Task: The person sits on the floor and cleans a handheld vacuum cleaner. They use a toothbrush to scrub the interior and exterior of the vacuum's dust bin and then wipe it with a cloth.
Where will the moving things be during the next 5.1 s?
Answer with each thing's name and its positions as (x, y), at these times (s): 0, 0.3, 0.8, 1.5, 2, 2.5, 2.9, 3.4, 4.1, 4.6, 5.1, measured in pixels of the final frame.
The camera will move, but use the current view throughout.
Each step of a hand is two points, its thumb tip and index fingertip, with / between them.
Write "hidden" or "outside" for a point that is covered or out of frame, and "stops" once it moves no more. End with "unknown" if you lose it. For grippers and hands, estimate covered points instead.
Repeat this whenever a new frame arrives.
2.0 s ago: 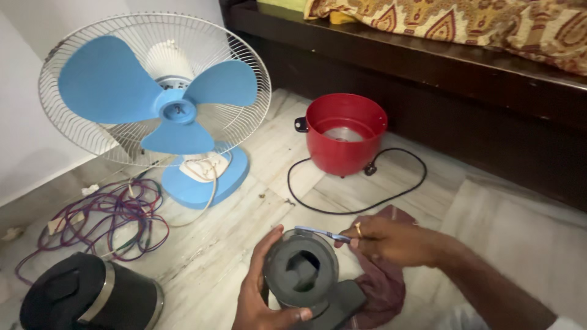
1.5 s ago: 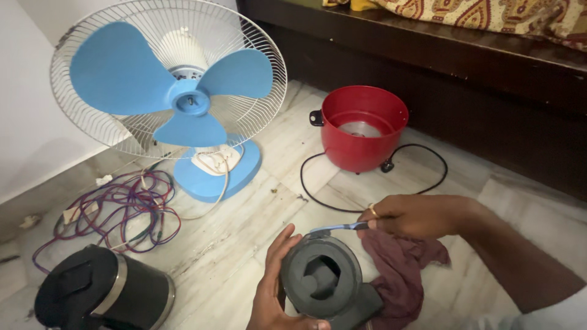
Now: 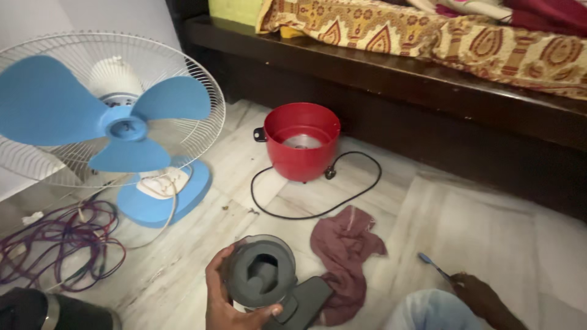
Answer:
blue toothbrush: (446, 276) (455, 275) (471, 274) stops
mauve cloth: (344, 258) (344, 258) (331, 274) outside outside outside outside outside (261, 278) (197, 275) (240, 263)
grey handheld vacuum dust bin: (260, 273) (262, 275) (268, 273) outside outside (264, 307) (273, 262) (263, 290) (269, 284) (267, 287) (260, 286)
left hand: (280, 303)/(231, 247) (285, 308)/(236, 246) (292, 309)/(244, 243) (231, 269)/(245, 250) (283, 300)/(276, 277) (290, 307)/(251, 251) (283, 303)/(248, 247) (295, 311)/(249, 245) (295, 311)/(244, 245) (299, 307)/(222, 244) (291, 310)/(233, 236)
right hand: (449, 277)/(451, 268) (387, 254)/(381, 230) (341, 255)/(335, 246) (249, 312)/(234, 289) outside/(263, 292) (255, 290)/(256, 268) (260, 320)/(263, 304) (279, 300)/(278, 278) (316, 214)/(308, 218) (261, 234)/(256, 245) (300, 246)/(286, 241)

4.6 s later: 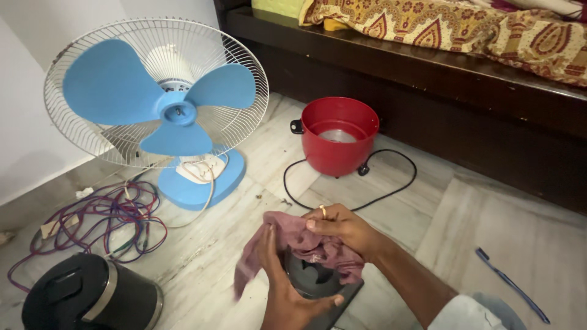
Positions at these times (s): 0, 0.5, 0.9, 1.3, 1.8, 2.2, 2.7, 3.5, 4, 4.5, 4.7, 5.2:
mauve cloth: (298, 243) (317, 243) (322, 241) (290, 265) (265, 256) (272, 267) (276, 256) (321, 269) (331, 258) (329, 234) (374, 201) (335, 229)
grey handheld vacuum dust bin: (312, 273) (305, 272) (309, 272) (343, 303) (321, 262) (320, 267) (315, 272) (324, 251) (344, 286) (314, 274) (309, 264) (315, 269)
left hand: (343, 296)/(270, 227) (335, 297)/(280, 221) (337, 301)/(292, 227) (333, 295)/(296, 231) (267, 265)/(257, 241) (270, 281)/(265, 241) (264, 249)/(276, 236) (342, 299)/(352, 267) (328, 239)/(283, 204) (335, 288)/(258, 243) (334, 282)/(258, 240) (345, 305)/(285, 239)
right hand: (308, 221)/(301, 231) (344, 237)/(329, 230) (340, 234)/(330, 225) (302, 247)/(286, 232) (326, 217)/(304, 229) (331, 221)/(308, 226) (327, 226)/(311, 216) (335, 218)/(311, 225) (335, 278)/(318, 225) (347, 220)/(323, 211) (395, 188)/(376, 174) (342, 222)/(320, 217)

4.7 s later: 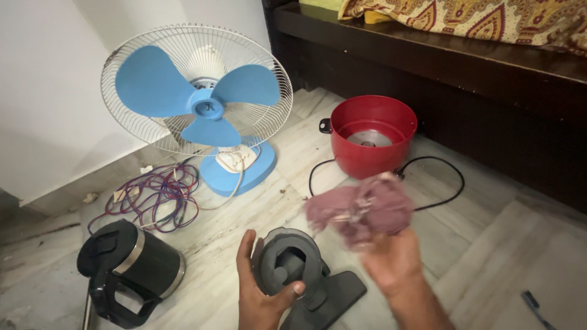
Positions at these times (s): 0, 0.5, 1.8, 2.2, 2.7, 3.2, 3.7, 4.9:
mauve cloth: (362, 211) (324, 234) (321, 276) (288, 248) (287, 252) (279, 253) (280, 244) (319, 304)
grey handheld vacuum dust bin: (289, 264) (292, 269) (297, 261) (306, 277) (307, 279) (311, 282) (315, 279) (302, 259)
left hand: (302, 286)/(250, 232) (310, 310)/(273, 235) (280, 264)/(285, 237) (285, 272)/(280, 239) (285, 275)/(282, 239) (288, 282)/(275, 239) (287, 273)/(267, 237) (271, 265)/(282, 239)
right hand: (388, 200)/(367, 183) (330, 228)/(312, 219) (321, 277)/(328, 251) (291, 260)/(284, 241) (287, 262)/(270, 232) (280, 262)/(268, 251) (277, 263)/(269, 238) (305, 304)/(324, 263)

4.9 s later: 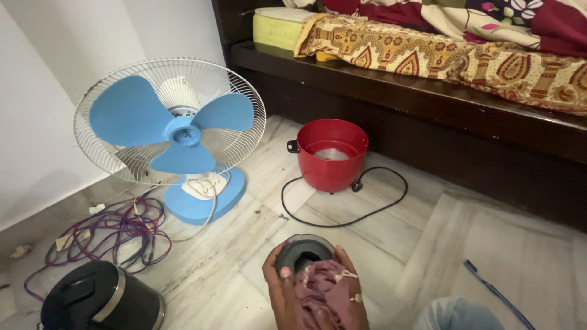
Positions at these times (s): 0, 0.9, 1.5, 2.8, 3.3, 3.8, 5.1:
mauve cloth: (326, 293) (301, 285) (248, 275) (312, 275) (299, 297) (367, 227) (283, 254)
grey handheld vacuum dust bin: (305, 257) (302, 255) (302, 267) (293, 257) (303, 255) (298, 268) (305, 287)
left hand: (281, 265)/(283, 244) (265, 259)/(283, 248) (239, 240)/(260, 261) (318, 280)/(295, 258) (271, 246)/(269, 233) (273, 252)/(284, 243) (287, 266)/(286, 251)
right hand: (314, 296)/(324, 258) (311, 237)/(300, 235) (310, 235)/(296, 238) (321, 245)/(306, 234) (313, 304)/(303, 276) (358, 203)/(377, 176) (317, 268)/(312, 263)

